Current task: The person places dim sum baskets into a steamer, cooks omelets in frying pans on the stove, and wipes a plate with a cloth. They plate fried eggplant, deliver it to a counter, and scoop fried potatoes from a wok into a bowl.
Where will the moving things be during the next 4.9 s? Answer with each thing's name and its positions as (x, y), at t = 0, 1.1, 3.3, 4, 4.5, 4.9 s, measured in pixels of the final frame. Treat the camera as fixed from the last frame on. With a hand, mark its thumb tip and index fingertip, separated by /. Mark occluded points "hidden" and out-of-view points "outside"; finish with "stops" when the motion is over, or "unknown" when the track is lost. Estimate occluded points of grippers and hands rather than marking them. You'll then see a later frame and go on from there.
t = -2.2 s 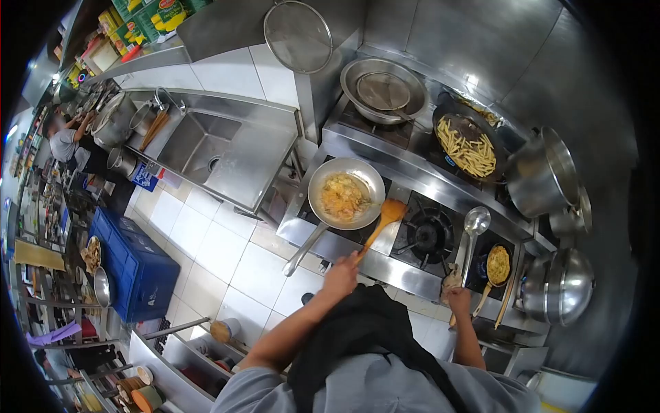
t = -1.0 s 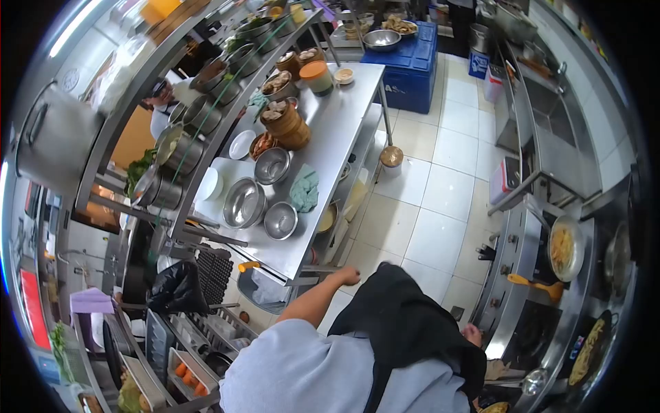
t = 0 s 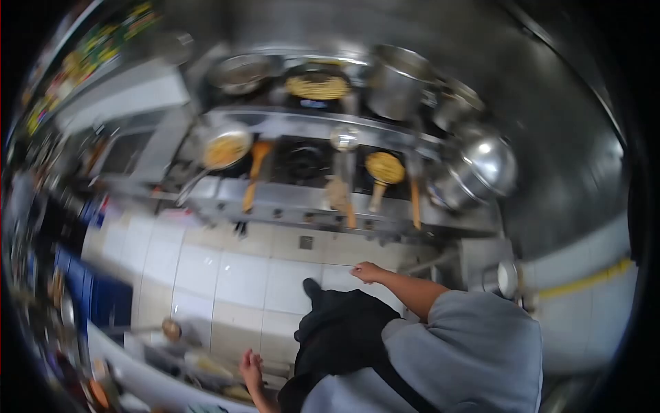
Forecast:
metal tongs: hidden hidden hidden outside (277, 266) (309, 245)
left hand: (254, 352)/(252, 346) (328, 291)/(326, 290) unknown
right hand: (350, 270)/(355, 272) (506, 135)/(508, 134) unknown

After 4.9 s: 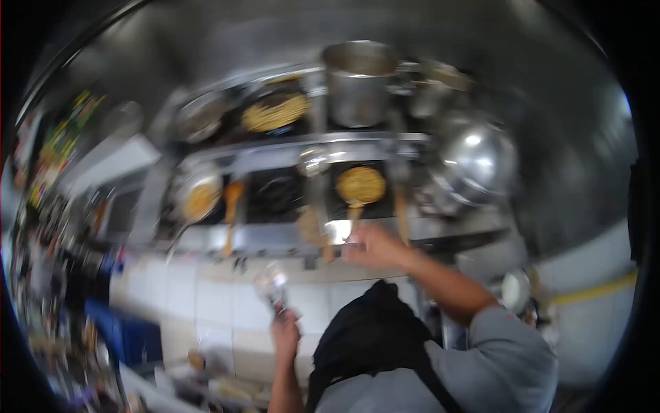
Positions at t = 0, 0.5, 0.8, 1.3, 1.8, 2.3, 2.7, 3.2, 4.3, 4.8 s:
domed steel steamer lid: (474, 158) (485, 145) (505, 126) (518, 123) (515, 121) (515, 123) (476, 153) (454, 183) (454, 183) (480, 145)
metal tongs: (275, 292) (393, 198) (466, 170) (476, 152) (484, 135) (492, 118) (338, 196) outside hidden (343, 169)
bamboo basket of three white dumplings: hidden hidden (492, 181) (492, 181) (492, 182) (498, 142) (360, 209) outside hidden hidden
left hand: (292, 311)/(291, 306) (391, 216)/(387, 217) (462, 173)/(454, 162) (497, 156)/(485, 148) (498, 153)/(497, 141) (492, 112)/(481, 104) (335, 208)/(309, 210) outside (186, 396)/(187, 402) (342, 177)/(329, 178)
right hand: (354, 250)/(351, 237) (500, 116)/(499, 115) (531, 109)/(529, 109) (545, 113)/(542, 115) (541, 111)/(538, 113) (543, 111)/(541, 114) (496, 113)/(495, 112) (452, 155)/(449, 150) (458, 195)/(458, 199) (497, 117)/(498, 114)

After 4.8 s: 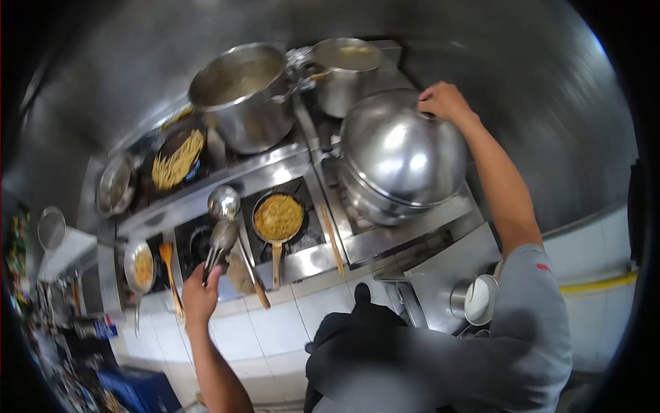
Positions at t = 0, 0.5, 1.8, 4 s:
domed steel steamer lid: (404, 147) (447, 98) (445, 100) hidden
metal tongs: (219, 251) (358, 126) (376, 137) outside
bamboo basket of small round dumplings: (386, 125) (386, 125) (405, 158) hidden
left hand: (217, 266)/(209, 264) (360, 128)/(341, 126) (374, 137)/(354, 128) outside
right hand: (424, 103)/(425, 96) (492, 75)/(489, 76) (491, 74)/(489, 77) (194, 342)/(194, 335)

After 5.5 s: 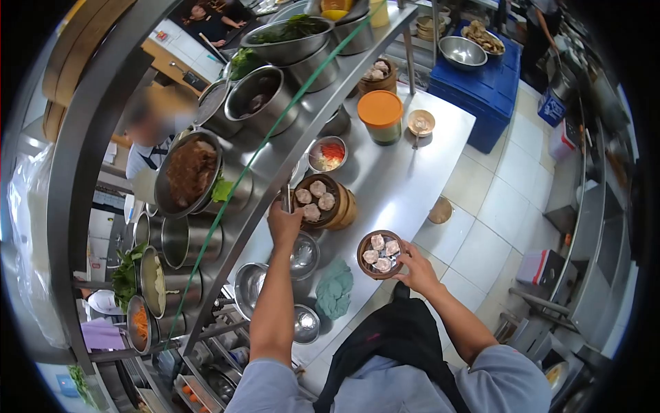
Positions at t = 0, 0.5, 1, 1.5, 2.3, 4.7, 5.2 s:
metal tongs: (287, 198) (378, 285) outside outside hidden hidden (304, 212)
bamboo basket of pink siomai: (381, 254) (412, 267) outside outside hidden hidden hidden
bamboo basket of pink siomai: (317, 200) (364, 328) outside outside hidden hidden hidden
left hand: (296, 206)/(287, 200) (352, 295)/(359, 274) outside outside unknown
right hand: (395, 275)/(399, 258) (418, 290)/(428, 277) outside outside unknown

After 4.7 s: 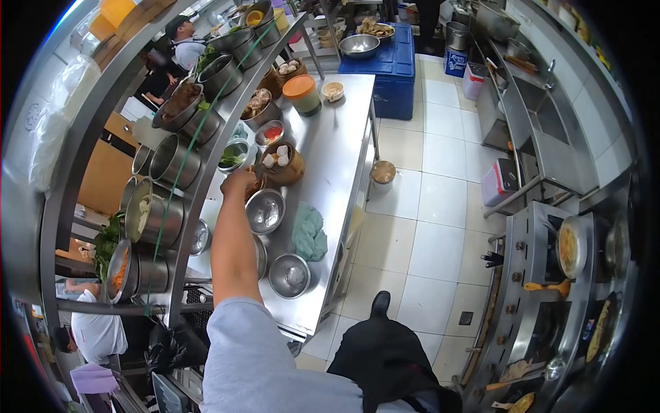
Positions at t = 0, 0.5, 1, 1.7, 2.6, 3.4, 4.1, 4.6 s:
metal tongs: hidden (261, 162) (296, 189) (228, 191) (254, 154) (550, 337) hidden hidden
bamboo basket of orange-topped white dumplings: (279, 161) (282, 158) (321, 197) stops
bamboo basket of chicken feet: (254, 184) (254, 184) (254, 184) (250, 182) (283, 148) (536, 344) hidden hidden

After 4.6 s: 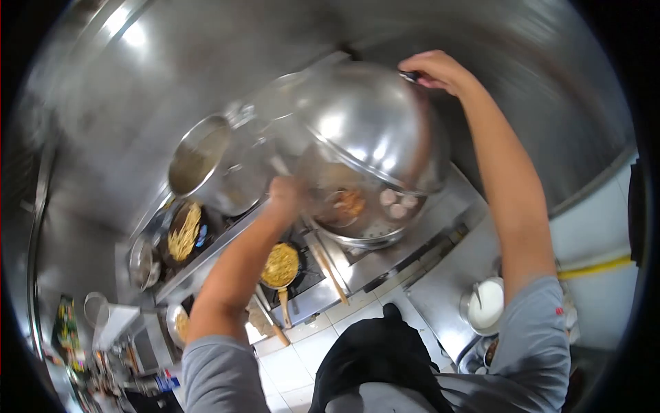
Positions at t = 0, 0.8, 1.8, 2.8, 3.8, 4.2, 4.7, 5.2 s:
domed steel steamer lid: (369, 126) (361, 177) stops
metal tongs: (312, 198) (230, 412) (218, 326) (221, 346) (225, 331) (230, 323) (236, 324) (215, 328)
fried eggplant omelet: (180, 324) (180, 324) (179, 327) (164, 335) (131, 319) (130, 264) (143, 266) (141, 270)
left hand: (313, 195)/(304, 187) outside/(240, 411) (187, 318)/(187, 318) (153, 333)/(152, 332) (116, 305)/(116, 304) (111, 258)/(112, 257) (135, 275)/(136, 276) (186, 366)/(194, 371)
right hand: (405, 64)/(406, 67) (245, 308)/(248, 306) (220, 341)/(220, 338) (219, 360)/(221, 356) (223, 346)/(225, 340) (228, 339)/(228, 333) (234, 340)/(235, 336) (217, 346)/(218, 338)

